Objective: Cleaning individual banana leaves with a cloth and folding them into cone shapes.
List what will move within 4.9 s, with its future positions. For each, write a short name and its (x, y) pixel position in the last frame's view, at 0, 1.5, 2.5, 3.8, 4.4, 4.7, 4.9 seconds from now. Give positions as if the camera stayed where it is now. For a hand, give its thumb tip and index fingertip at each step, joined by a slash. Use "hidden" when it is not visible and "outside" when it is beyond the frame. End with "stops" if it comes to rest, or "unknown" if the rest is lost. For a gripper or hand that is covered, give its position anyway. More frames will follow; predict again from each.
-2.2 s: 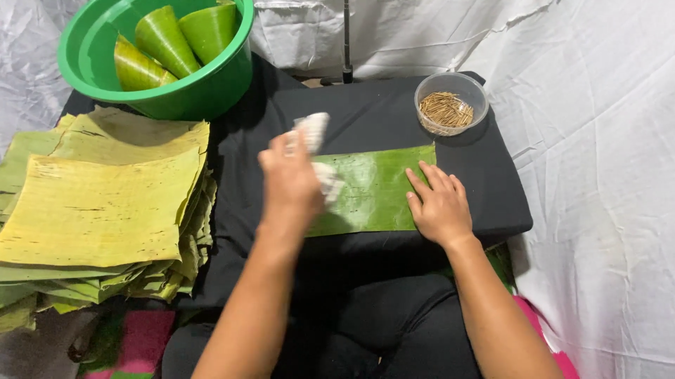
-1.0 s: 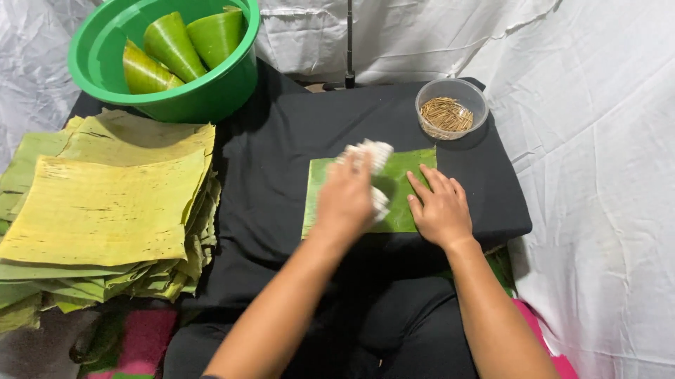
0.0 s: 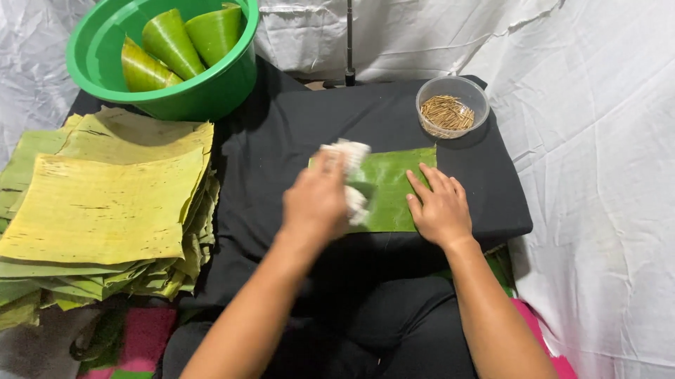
white checked cloth: (350, 177) (336, 176) (341, 172) (363, 179) (357, 167) (338, 178) (405, 172)
left hand: (335, 182)/(343, 156) (314, 208)/(318, 186) (312, 208)/(312, 184) stops
right hand: (410, 197)/(410, 176) (321, 201)/(331, 179) (347, 183)/(336, 157) (365, 184)/(356, 168) (368, 167)/(361, 156) (341, 183)/(335, 170) (406, 175)/(402, 162)

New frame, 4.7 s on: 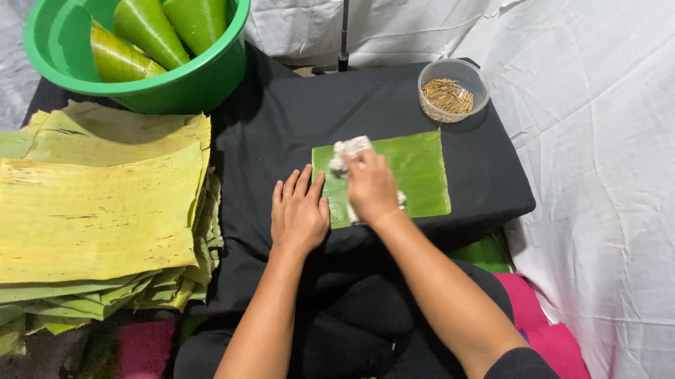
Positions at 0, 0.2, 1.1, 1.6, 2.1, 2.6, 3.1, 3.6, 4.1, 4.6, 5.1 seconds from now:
white checked cloth: (355, 168) (421, 158) (456, 183) (456, 183) (457, 164) (496, 157) (341, 170) (424, 152) (350, 176) (425, 157) (357, 155)
green banana leaf piece: (382, 179) (382, 179) (375, 179) (362, 138) (369, 179) stops
left hand: (323, 199)/(321, 174) (323, 200)/(321, 174) (317, 155)/(312, 156) (290, 179)/(295, 171) (314, 195)/(300, 181) (311, 192)/(305, 177) (313, 193)/(310, 180) (315, 192)/(308, 175) stops
right hand: (351, 173)/(342, 160) (414, 161)/(409, 148) (404, 153)/(404, 130) (448, 141)/(437, 141) (454, 166)/(462, 144) (509, 148)/(510, 123) (343, 178)/(323, 160) (426, 151)/(416, 134) (350, 185)/(335, 166) (428, 156)/(422, 139) (356, 160)/(345, 144)

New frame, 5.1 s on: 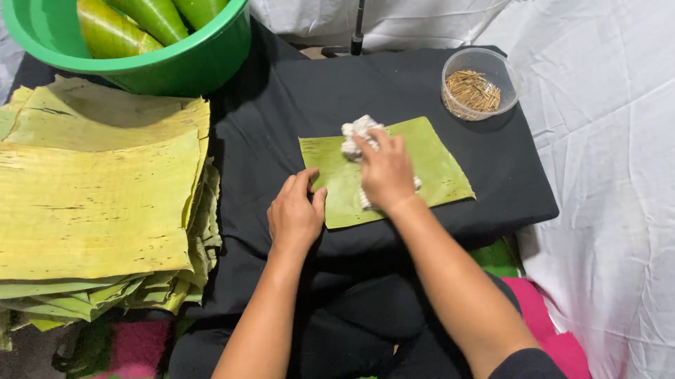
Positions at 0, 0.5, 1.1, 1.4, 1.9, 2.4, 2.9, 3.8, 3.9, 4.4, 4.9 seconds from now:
white checked cloth: (366, 153) (407, 143) (411, 165) (460, 167) (367, 163) (449, 168) (419, 153) (314, 161) (341, 152) (389, 164) (322, 167)
left hand: (321, 193)/(315, 173) (321, 194)/(314, 173) (320, 193)/(314, 172) (322, 193)/(315, 173) (318, 193)/(312, 173) (320, 193)/(312, 175) (450, 178)/(432, 143) (317, 169)/(307, 143) (338, 163)/(331, 135) (392, 184)/(389, 153) (315, 170)/(307, 140)
right hand: (365, 158)/(354, 140) (414, 145)/(404, 128) (411, 171)/(403, 152) (461, 170)/(457, 153) (363, 169)/(351, 150) (442, 162)/(446, 142) (448, 175)/(440, 162) stops

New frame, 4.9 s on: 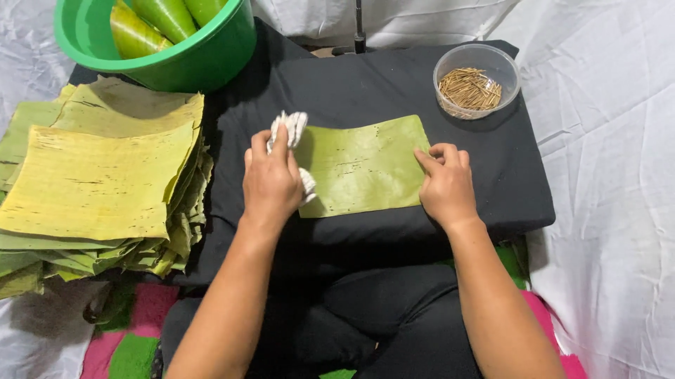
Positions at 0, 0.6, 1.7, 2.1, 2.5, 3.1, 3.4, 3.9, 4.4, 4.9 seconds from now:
white checked cloth: (293, 153) (358, 153) (355, 165) (256, 160) (241, 157) (235, 167) stops
green banana leaf piece: (361, 167) (361, 167) (361, 167) (361, 167) (355, 163) (358, 158) (340, 161) (356, 220) (371, 214) (372, 211)
left hand: (289, 156)/(284, 128) (360, 171)/(367, 147) (356, 181)/(366, 155) (250, 167)/(257, 147) (288, 148)/(274, 144) (292, 135)/(294, 132) (306, 129)/(306, 127) (365, 162)/(365, 167) (341, 155)/(358, 186) (340, 263)/(361, 213)
right hand: (430, 170)/(415, 155) (428, 170)/(414, 155) (428, 169)/(413, 152) (424, 165)/(411, 152) (405, 147)/(412, 123) (415, 134)/(418, 119) (383, 150)/(366, 146) (332, 194)/(337, 196) (373, 172)/(366, 182) (405, 205)/(393, 148)

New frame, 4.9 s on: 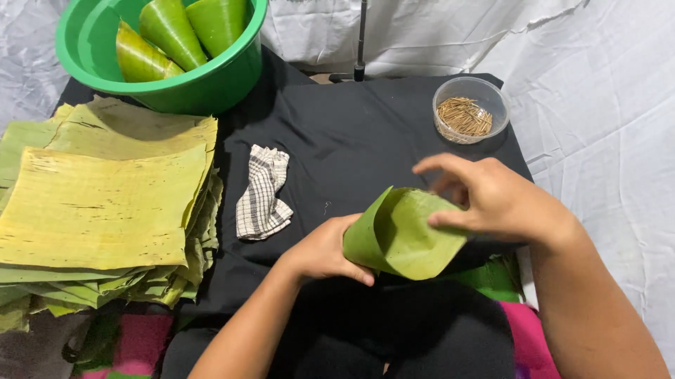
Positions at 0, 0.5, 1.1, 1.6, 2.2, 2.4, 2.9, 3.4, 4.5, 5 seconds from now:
green banana leaf piece: (403, 234) (395, 221) (386, 207) (387, 212) (392, 202) (395, 199) (398, 196) (406, 170) (399, 104) (400, 105)
left hand: (368, 286)/(384, 234) (380, 279)/(383, 242) (399, 274)/(383, 213) (381, 240)/(393, 240) (358, 217)/(388, 218) (357, 216)/(386, 224) (366, 221)/(389, 235) (374, 196)/(397, 200) (379, 131)/(394, 127) (379, 130)/(395, 126)
right hand: (434, 227)/(419, 172) (451, 192)/(463, 146) (383, 259)/(390, 231) (388, 239)/(394, 215) (380, 229)/(389, 217) (376, 231)/(391, 209) (376, 234)/(403, 191) (386, 202)/(405, 175) (476, 116)/(477, 123) (472, 105)/(467, 88)

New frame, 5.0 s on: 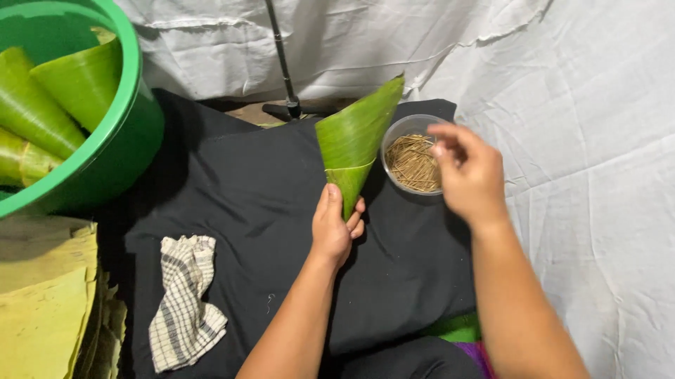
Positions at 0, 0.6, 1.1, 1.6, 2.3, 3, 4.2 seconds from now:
small wooden pin: (432, 143) (354, 195) (352, 195) (353, 192) (362, 202) stops
left hand: (328, 185)/(348, 174) (329, 188)/(345, 177) (331, 189)/(349, 184) (334, 192)/(352, 186) (335, 193)/(358, 182) (337, 193)/(359, 181) (346, 199)/(360, 172)
right hand: (439, 153)/(431, 134) (356, 197)/(360, 200) (354, 196)/(360, 200) (355, 196)/(361, 204) (370, 198)/(367, 204) (367, 199)/(364, 207) (368, 201)/(372, 189)

